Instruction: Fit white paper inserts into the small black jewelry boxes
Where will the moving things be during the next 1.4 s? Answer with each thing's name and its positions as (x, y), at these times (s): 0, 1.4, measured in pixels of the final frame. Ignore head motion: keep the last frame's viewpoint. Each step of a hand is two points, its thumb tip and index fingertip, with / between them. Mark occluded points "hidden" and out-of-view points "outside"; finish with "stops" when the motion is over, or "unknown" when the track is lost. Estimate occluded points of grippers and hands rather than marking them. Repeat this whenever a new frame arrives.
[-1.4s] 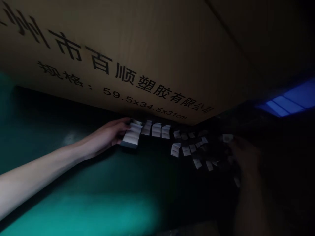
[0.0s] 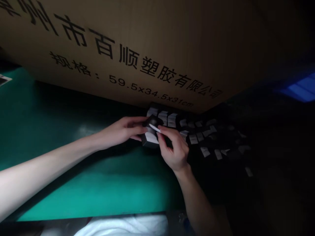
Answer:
small black jewelry box: (151, 138) (151, 146)
white insert with dark backing: (154, 126) (151, 144)
left hand: (151, 128)/(153, 118) (152, 163)/(164, 131)

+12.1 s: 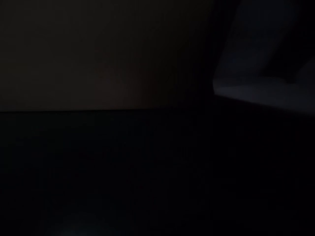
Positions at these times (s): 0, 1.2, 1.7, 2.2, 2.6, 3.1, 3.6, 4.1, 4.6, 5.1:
small black jewelry box: hidden (177, 98) (177, 98) (177, 98) (172, 95) (175, 85) (185, 89) (192, 69) (183, 61) (130, 56)

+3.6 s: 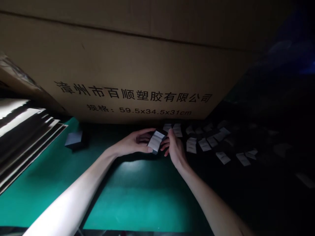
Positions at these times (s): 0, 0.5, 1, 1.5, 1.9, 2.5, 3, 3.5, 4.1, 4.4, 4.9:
small black jewelry box: (157, 142) (158, 139) (154, 137) (132, 131) (127, 131) (127, 131) (127, 131) (127, 131) (127, 131) hidden hidden
small black jewelry box: (167, 128) (167, 128) (167, 128) (167, 130) (157, 137) (157, 133) (156, 143) (160, 137) (155, 139) (145, 137) (106, 137)
left hand: (152, 151)/(156, 129) (155, 147)/(153, 128) (153, 145)/(154, 127) (140, 135)/(140, 126) (158, 148)/(157, 129) (156, 142)/(153, 124) (156, 152)/(153, 125) (158, 150)/(156, 125) (157, 151)/(156, 126) (145, 143)/(148, 131) (100, 142)/(105, 128)
right hand: (170, 128)/(161, 139) (165, 131)/(160, 133) (156, 143)/(156, 130) (166, 135)/(167, 120) (155, 145)/(158, 123) (156, 144)/(160, 124) (161, 134)/(159, 133) (170, 129)/(169, 132) (156, 145)/(159, 135) (161, 140)/(157, 134) (176, 133)/(173, 121)

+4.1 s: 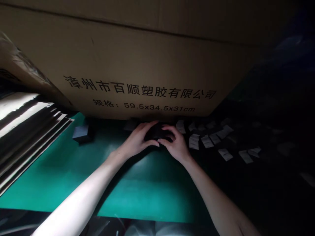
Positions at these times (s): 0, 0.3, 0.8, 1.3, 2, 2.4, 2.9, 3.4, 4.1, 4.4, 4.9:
small black jewelry box: (158, 133) (149, 132) (112, 132) (99, 132) stops
small black jewelry box: (181, 126) (181, 126) (179, 122) (159, 143) (156, 147) (149, 150) (140, 139) (115, 128) stops
small black jewelry box: (194, 141) (194, 141) (194, 141) (194, 141) (194, 141) (194, 141) (194, 141) (194, 141) (193, 145) (166, 137) (127, 126)
left hand: (160, 145)/(159, 122) (148, 138)/(150, 126) (104, 136)/(109, 123) (99, 138)/(99, 122) (105, 137)/(106, 123) (104, 136)/(106, 123) (104, 136)/(108, 125) (106, 135)/(105, 120) (103, 133)/(103, 122) (103, 133)/(104, 122) (104, 134)/(101, 121)
right hand: (159, 139)/(162, 130) (164, 135)/(160, 129) (178, 129)/(175, 117) (161, 134)/(155, 129) (161, 133)/(157, 132) (146, 154)/(142, 140) (138, 143)/(140, 137) (133, 146)/(128, 132) (186, 150)/(194, 133) (179, 155)/(180, 140) (113, 144)/(118, 125)

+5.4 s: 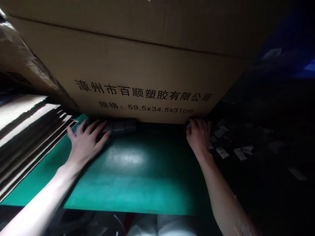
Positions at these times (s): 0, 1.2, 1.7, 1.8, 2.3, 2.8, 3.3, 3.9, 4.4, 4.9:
small black jewelry box: (190, 126) (164, 143) (161, 146) (162, 146) (158, 157) (151, 141) (144, 127) (131, 124) stops
small black jewelry box: (206, 142) (206, 142) (206, 142) (206, 142) (206, 142) (206, 142) (206, 142) (206, 142) (206, 142) (186, 144)
left hand: (107, 132)/(105, 122) (106, 131)/(106, 122) (107, 132)/(105, 122) (107, 132)/(106, 122) (107, 132)/(106, 122) (107, 132)/(106, 122) (114, 135)/(109, 122) (106, 125)/(101, 115) (103, 121)/(98, 113) (101, 121)/(94, 109)
right hand: (191, 127)/(189, 119) (163, 142)/(161, 127) (164, 145)/(154, 135) (161, 147)/(155, 135) (156, 160)/(153, 141) (156, 151)/(146, 140) (149, 131)/(144, 127) (142, 133)/(139, 122) (199, 144)/(209, 130) (181, 152)/(192, 133)

